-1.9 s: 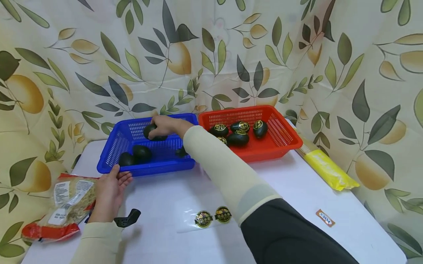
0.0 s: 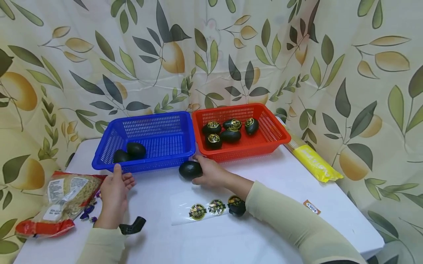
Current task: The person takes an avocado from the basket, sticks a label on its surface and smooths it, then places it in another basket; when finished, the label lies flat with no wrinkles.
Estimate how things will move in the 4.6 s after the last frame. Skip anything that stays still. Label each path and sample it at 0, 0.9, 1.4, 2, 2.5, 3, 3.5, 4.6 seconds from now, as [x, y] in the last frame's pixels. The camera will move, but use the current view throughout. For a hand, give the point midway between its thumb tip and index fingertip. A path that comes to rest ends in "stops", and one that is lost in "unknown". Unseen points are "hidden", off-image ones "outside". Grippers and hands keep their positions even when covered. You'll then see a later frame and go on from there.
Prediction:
round black and gold sticker: [198, 211] [196, 212] [194, 191] [190, 166] [190, 168] [191, 172] [192, 171] [194, 170]
left hand: [132, 167] [196, 213] [198, 195] [193, 170] [192, 172] [194, 174] [198, 171] [199, 169]
right hand: [200, 169] [204, 212] [202, 186] [203, 167] [205, 167] [198, 170] stops

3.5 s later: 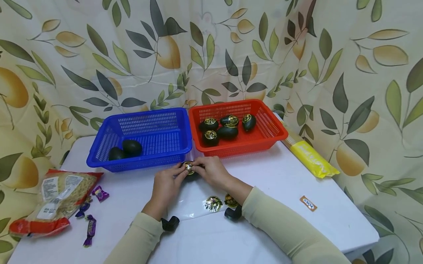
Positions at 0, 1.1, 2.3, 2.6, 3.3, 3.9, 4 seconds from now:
dark green avocado: [189, 172] [192, 171] [245, 135] [246, 120] [254, 129] [248, 134] [248, 134]
round black and gold sticker: [189, 169] [191, 167] [245, 132] [247, 117] [247, 125] [247, 131] [247, 131]
left hand: [195, 168] [196, 166] [215, 155] [213, 152] [212, 151] [203, 154] [187, 157]
right hand: [199, 167] [197, 166] [249, 136] [252, 121] [252, 127] [241, 125] [227, 122]

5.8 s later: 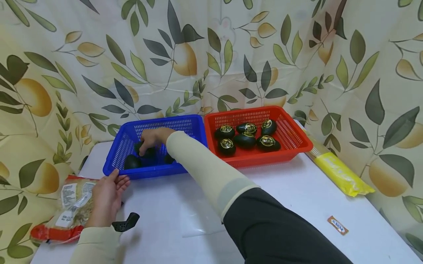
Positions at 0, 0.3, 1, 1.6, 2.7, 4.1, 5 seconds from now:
dark green avocado: [145, 150] [147, 140] [192, 167] [201, 187] [202, 178] stops
round black and gold sticker: [230, 219] [230, 219] [230, 219] [230, 219] [230, 219] [214, 193] [203, 176]
left hand: [123, 170] [123, 169] [124, 170] [124, 171] [184, 195] [217, 198] [205, 177]
right hand: [148, 150] [152, 140] [198, 167] [208, 187] [229, 201] [225, 187] [218, 176]

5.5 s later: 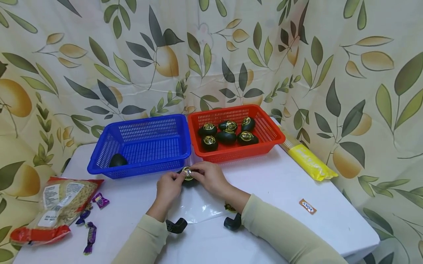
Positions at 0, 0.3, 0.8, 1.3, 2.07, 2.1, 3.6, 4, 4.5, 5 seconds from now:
dark green avocado: [188, 176] [189, 177] [190, 178] [193, 178] [191, 180] [191, 180] [230, 131] [226, 144] stops
round black and gold sticker: [188, 173] [189, 174] [188, 175] [192, 174] [190, 177] [190, 177] [232, 127] [227, 142] stops
left hand: [191, 176] [195, 172] [192, 175] [197, 175] [194, 174] [194, 175] [215, 155] [214, 154] [211, 158] [132, 165]
right hand: [197, 172] [198, 172] [195, 173] [200, 172] [197, 176] [197, 177] [238, 132] [234, 144] [225, 144] [168, 143]

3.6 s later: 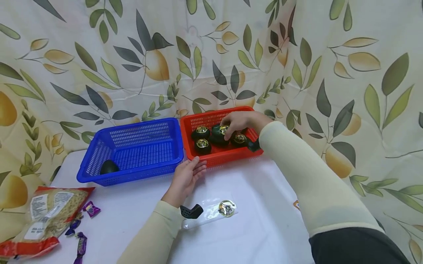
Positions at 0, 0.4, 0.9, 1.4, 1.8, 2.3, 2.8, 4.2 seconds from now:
dark green avocado: [223, 133] [219, 147] stops
dark green avocado: [109, 167] [109, 167] [109, 167] [109, 167] [109, 167] [109, 167] [107, 167] [156, 167]
round black and gold sticker: [224, 129] [219, 145] stops
left hand: [208, 158] [207, 158] [203, 162] [123, 171] [101, 174] stops
right hand: [230, 134] [227, 147] [217, 147] [159, 148] [131, 152] [118, 153] [113, 167] [161, 169]

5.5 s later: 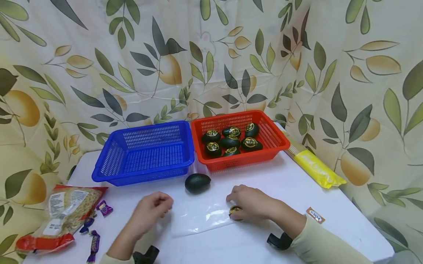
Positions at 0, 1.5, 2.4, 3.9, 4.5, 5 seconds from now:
dark green avocado: [198, 183] [198, 183] [196, 175] [197, 182] [198, 182] [207, 181]
round black and gold sticker: [236, 213] [203, 190] [194, 174] [196, 178] [198, 178] [206, 180]
left hand: [180, 202] [209, 190] [199, 175] [202, 177] [203, 177] [197, 176]
right hand: [235, 208] [214, 181] [208, 172] [203, 176] [205, 178] [210, 184]

